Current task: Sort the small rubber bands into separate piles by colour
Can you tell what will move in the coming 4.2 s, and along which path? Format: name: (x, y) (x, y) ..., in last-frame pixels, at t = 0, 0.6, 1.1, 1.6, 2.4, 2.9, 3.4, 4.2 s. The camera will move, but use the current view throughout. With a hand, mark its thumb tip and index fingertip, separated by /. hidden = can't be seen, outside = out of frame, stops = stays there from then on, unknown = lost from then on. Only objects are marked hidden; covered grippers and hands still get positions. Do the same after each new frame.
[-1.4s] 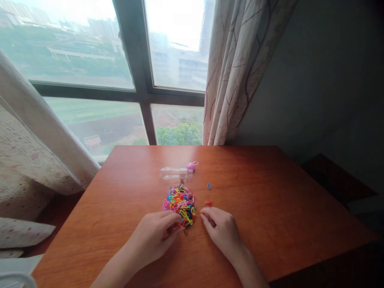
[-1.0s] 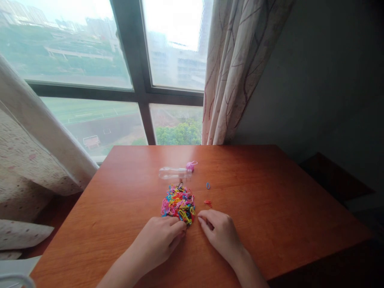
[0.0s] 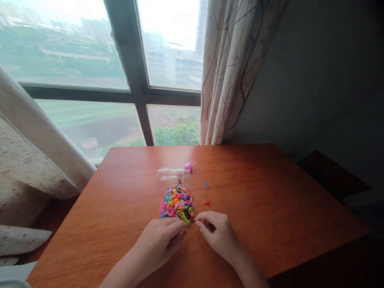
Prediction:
black rubber band: (193, 222) (220, 185) (207, 185) (220, 184) stops
red rubber band: hidden hidden hidden hidden hidden (173, 230) (182, 224) hidden
left hand: (181, 230)/(185, 236) (176, 226)/(182, 230) (177, 227)/(183, 231) (177, 226)/(181, 231) (173, 224)/(178, 228) (168, 234)/(173, 235) (178, 228)/(182, 230) (205, 202)/(204, 207)
right hand: (200, 220)/(197, 222) (224, 185)/(222, 186) (213, 185)/(210, 186) (225, 183)/(223, 185) (222, 185)/(220, 185) (210, 201)/(208, 202) (210, 204)/(206, 205) (218, 197)/(214, 199)

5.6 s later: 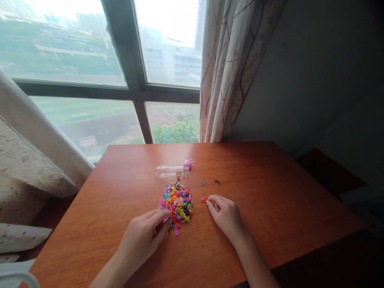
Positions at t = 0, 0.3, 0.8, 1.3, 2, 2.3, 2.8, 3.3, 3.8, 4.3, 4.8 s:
yellow rubber band: hidden hidden (191, 208) (199, 206) (187, 218) (184, 222) (219, 198) stops
left hand: (167, 220)/(173, 219) (170, 222)/(176, 222) (169, 222)/(177, 221) (169, 223)/(176, 222) (176, 225)/(179, 218) (175, 224)/(180, 223) (174, 224)/(180, 225) (173, 224)/(180, 224) (175, 233)/(177, 237) (175, 231)/(178, 235) (174, 229)/(181, 232)
right hand: (209, 201)/(207, 204) (199, 212)/(196, 212) (197, 213)/(192, 214) (207, 210)/(203, 211) (193, 219)/(189, 222) (191, 224)/(187, 226) (225, 201)/(224, 203) (225, 201)/(223, 202) (207, 212)/(203, 214) (202, 217)/(199, 221) (202, 218)/(198, 221)

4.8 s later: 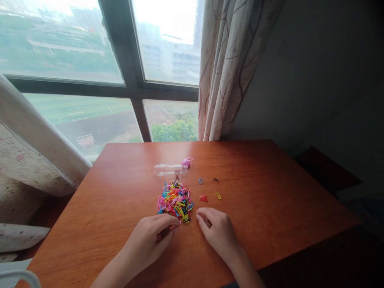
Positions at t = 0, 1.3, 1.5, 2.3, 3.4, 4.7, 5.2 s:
pink rubber band: (175, 227) (229, 187) (229, 189) stops
black rubber band: hidden hidden hidden hidden hidden (193, 197) (215, 180)
left hand: (173, 228)/(179, 230) (170, 222)/(179, 217) (170, 222)/(179, 217) (171, 222)/(178, 219) (175, 221)/(180, 223) (185, 199)/(185, 200) (211, 185)/(210, 177)
right hand: (201, 216)/(197, 219) (231, 186)/(232, 188) (231, 188)/(232, 190) (219, 199)/(216, 199) (200, 215)/(196, 217) (196, 217)/(192, 219) (198, 218)/(192, 219)

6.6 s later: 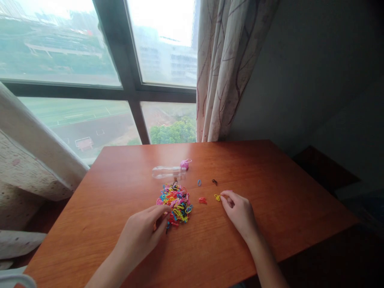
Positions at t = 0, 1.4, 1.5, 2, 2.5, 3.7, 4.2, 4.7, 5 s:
yellow rubber band: hidden (188, 210) (188, 210) (193, 208) (218, 196) stops
red rubber band: (175, 224) (175, 224) (175, 224) (175, 224) (175, 224) (175, 224) (175, 224) (177, 224) (185, 211)
left hand: (166, 217)/(171, 215) (166, 221)/(173, 218) (167, 221)/(173, 219) (167, 222)/(173, 222) (167, 223)/(174, 223) (171, 225)/(175, 227) (169, 225)/(174, 224) (175, 222)/(175, 228) (184, 211)/(185, 213)
right hand: (222, 197)/(221, 197) (194, 214)/(190, 212) (194, 214)/(190, 213) (199, 212)/(196, 211) (222, 199)/(222, 200) (195, 218)/(191, 220) (195, 218)/(190, 221) (189, 224)/(185, 217) (191, 223)/(186, 224)

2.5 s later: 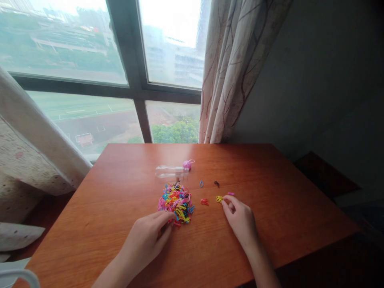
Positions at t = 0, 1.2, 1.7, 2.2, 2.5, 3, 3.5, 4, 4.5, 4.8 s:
red rubber band: (177, 225) (177, 225) (177, 225) (179, 224) (187, 211) (207, 200) stops
left hand: (169, 223)/(176, 223) (172, 225)/(176, 227) (171, 224)/(175, 224) (178, 222)/(177, 228) (186, 211)/(187, 214) (202, 199)/(202, 203) (180, 197)/(180, 199) (153, 204)/(153, 206) (158, 208)/(160, 210) (157, 209)/(159, 211)
right hand: (223, 201)/(224, 202) (197, 219)/(192, 221) (197, 219)/(192, 221) (191, 225)/(187, 217) (192, 223)/(188, 225) (193, 223)/(188, 227) (199, 216)/(193, 218) (196, 210)/(192, 212) (191, 215)/(186, 214) (196, 218)/(194, 219)

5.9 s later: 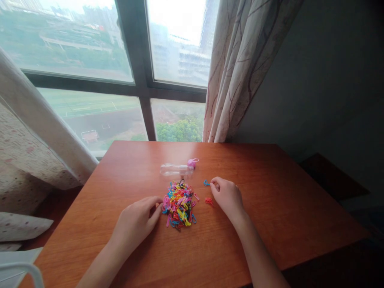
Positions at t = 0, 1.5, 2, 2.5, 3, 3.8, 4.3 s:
yellow rubber band: hidden (188, 226) (217, 201) (224, 197) stops
yellow rubber band: hidden hidden hidden hidden (186, 222) (185, 223) (203, 214)
left hand: (161, 206)/(164, 207) (180, 228)/(184, 230) (208, 200)/(209, 203) (218, 193)/(220, 192) (189, 199)/(191, 199) (171, 214)/(173, 214) (170, 213)/(172, 212)
right hand: (214, 185)/(212, 186) (195, 228)/(192, 229) (197, 226)/(194, 231) (196, 226)/(191, 227) (195, 227)/(190, 229) (191, 229)/(188, 235) (209, 220)/(206, 222)

